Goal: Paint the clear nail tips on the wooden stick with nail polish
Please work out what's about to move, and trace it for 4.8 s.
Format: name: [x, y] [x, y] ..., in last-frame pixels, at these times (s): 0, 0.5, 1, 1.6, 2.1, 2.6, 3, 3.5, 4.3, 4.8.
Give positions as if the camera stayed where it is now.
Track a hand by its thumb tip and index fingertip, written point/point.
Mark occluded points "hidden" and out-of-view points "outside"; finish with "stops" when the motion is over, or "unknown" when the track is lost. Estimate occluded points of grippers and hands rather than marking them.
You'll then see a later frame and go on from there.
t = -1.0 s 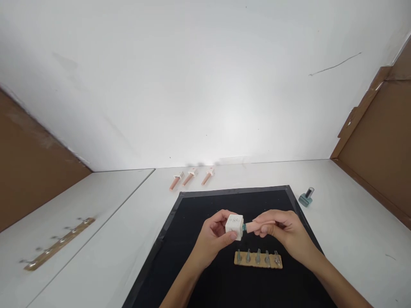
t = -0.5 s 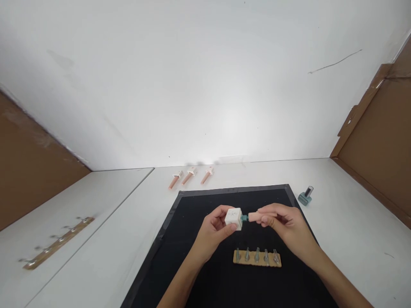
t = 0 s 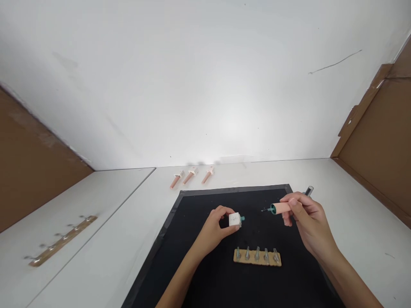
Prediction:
pink nail polish brush cap: [283, 207] [284, 212] [278, 205] [285, 216] [278, 223] [281, 225] [278, 231] [278, 229] [280, 225] [289, 221]
wooden stick with five clear nail tips: [258, 257] [258, 257] [259, 256] [246, 238] [245, 240] [245, 239] [245, 238] [245, 239] stops
left hand: [236, 224]/[235, 218] [224, 249]/[227, 238] [238, 262]/[241, 255] [227, 234]/[227, 222] [223, 238]/[223, 224] [223, 237]/[223, 223] [223, 243]/[224, 224] [225, 245]/[226, 226] [225, 245]/[225, 227] [223, 244]/[223, 227]
right hand: [289, 198]/[281, 207] [288, 204]/[282, 209] [277, 209]/[277, 202] [293, 207]/[286, 204] [291, 217]/[281, 216] [293, 217]/[287, 218] [278, 225]/[277, 215] [275, 223]/[276, 211] [281, 220]/[281, 211] [290, 216]/[291, 209]

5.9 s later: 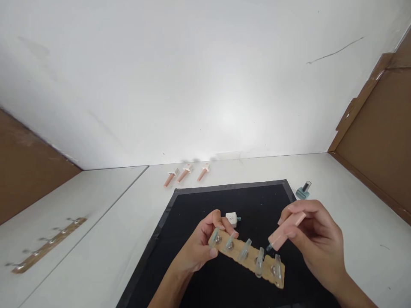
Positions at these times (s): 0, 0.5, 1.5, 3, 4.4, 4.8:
pink nail polish brush cap: [286, 231] [284, 238] [279, 241] [289, 211] [286, 200] [282, 199]
wooden stick with five clear nail tips: [247, 256] [248, 258] [249, 256] [248, 250] [257, 260] [252, 262]
left hand: [217, 253]/[218, 231] [216, 256]/[219, 232] [222, 262]/[223, 235] [220, 255]/[218, 233] [240, 272]/[227, 247] [234, 273]/[228, 253]
right hand: [287, 222]/[286, 213] [286, 232]/[283, 222] [270, 233]/[271, 225] [286, 202]/[289, 201] [285, 191]/[287, 190] [281, 190]/[283, 190]

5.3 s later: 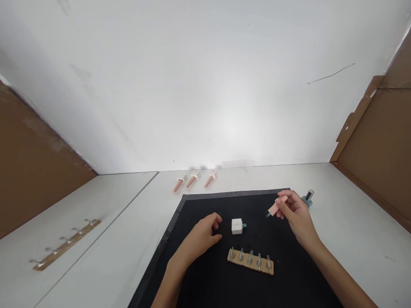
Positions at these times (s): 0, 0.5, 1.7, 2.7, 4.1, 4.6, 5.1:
white square nail polish bottle: [237, 226] [239, 223] [235, 230] [234, 222] [226, 225] stops
pink nail polish brush cap: [277, 205] [270, 210] [255, 229] [252, 221] [265, 217] [258, 222] [252, 224]
left hand: [217, 238]/[223, 227] [240, 229]/[242, 222] [242, 231]/[240, 229] [243, 224]/[233, 224] [227, 234]/[232, 221] [231, 238]/[236, 224] [232, 237]/[237, 223]
right hand: [277, 197]/[278, 198] [269, 207]/[270, 205] [255, 226]/[248, 232] [253, 223]/[244, 221] [267, 220]/[259, 221] [267, 224]/[250, 225] [259, 223]/[246, 227]

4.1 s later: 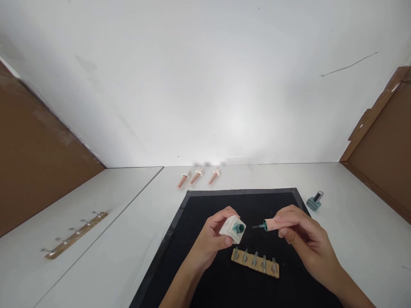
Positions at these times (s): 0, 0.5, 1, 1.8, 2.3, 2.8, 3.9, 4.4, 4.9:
white square nail polish bottle: [233, 229] [234, 231] [236, 231] [236, 229] [237, 230] [239, 233] [240, 222] [235, 227] [240, 225]
pink nail polish brush cap: [278, 223] [270, 228] [263, 231] [258, 232] [268, 230] [264, 234] [290, 219] [291, 215] [290, 212]
left hand: [234, 240]/[240, 224] [239, 244]/[244, 227] [240, 244]/[245, 227] [245, 240]/[245, 222] [246, 240]/[248, 224] [245, 243]/[250, 226] [247, 231]/[243, 219] [239, 232]/[238, 221] [221, 259]/[232, 244]
right hand: [281, 226]/[272, 228] [280, 230]/[261, 232] [271, 230]/[257, 233] [273, 236]/[248, 231] [281, 229]/[258, 233] [276, 233]/[253, 238] [294, 216]/[284, 211] [295, 213]/[284, 210] [293, 208]/[283, 207]

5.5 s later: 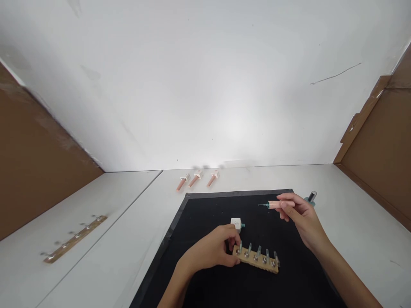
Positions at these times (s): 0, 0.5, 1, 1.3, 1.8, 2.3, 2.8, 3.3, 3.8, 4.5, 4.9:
pink nail polish brush cap: [281, 204] [291, 208] [295, 219] [291, 220] [294, 210] [287, 213] [286, 214] [287, 213] [288, 215] [288, 226] [286, 220]
wooden stick with five clear nail tips: [256, 259] [245, 228] [247, 236] [245, 236] [245, 236] [245, 234] [246, 236] [245, 237] [244, 239] [246, 241] [246, 242]
left hand: [236, 264]/[237, 254] [227, 231]/[221, 221] [225, 234]/[221, 222] [224, 234]/[220, 222] [223, 234]/[220, 222] [223, 234]/[224, 219] [224, 235]/[225, 221] [224, 234]/[226, 220] [221, 235]/[224, 220] [224, 236]/[225, 222] [224, 240]/[225, 224]
right hand: [281, 201]/[277, 201] [295, 198]/[288, 206] [301, 215]/[292, 231] [296, 218]/[288, 229] [302, 204]/[291, 211] [293, 207]/[284, 192] [294, 212]/[286, 193] [295, 210]/[287, 194] [296, 210]/[288, 199] [294, 219]/[283, 207] [292, 216]/[283, 201]

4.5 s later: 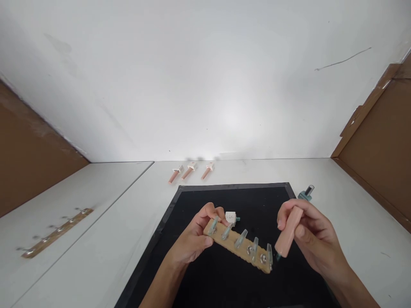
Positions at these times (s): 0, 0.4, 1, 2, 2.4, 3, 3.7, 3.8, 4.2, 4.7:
pink nail polish brush cap: [289, 232] [286, 224] [284, 235] [280, 231] [282, 231] [286, 225] [286, 234] [287, 231] [284, 240] [292, 235]
left hand: [211, 241]/[215, 223] [211, 245]/[214, 226] [217, 246]/[219, 227] [221, 247]/[222, 226] [221, 248]/[223, 227] [219, 251]/[220, 230] [220, 253]/[222, 230] [220, 254]/[222, 230] [220, 254]/[223, 230] [216, 250]/[217, 229]
right hand: [297, 224]/[283, 208] [294, 220]/[283, 202] [289, 227]/[277, 209] [270, 218]/[285, 227] [270, 216]/[282, 230] [276, 209]/[285, 224] [273, 223]/[296, 243] [274, 219]/[294, 238] [271, 227]/[291, 247] [285, 218]/[290, 233]

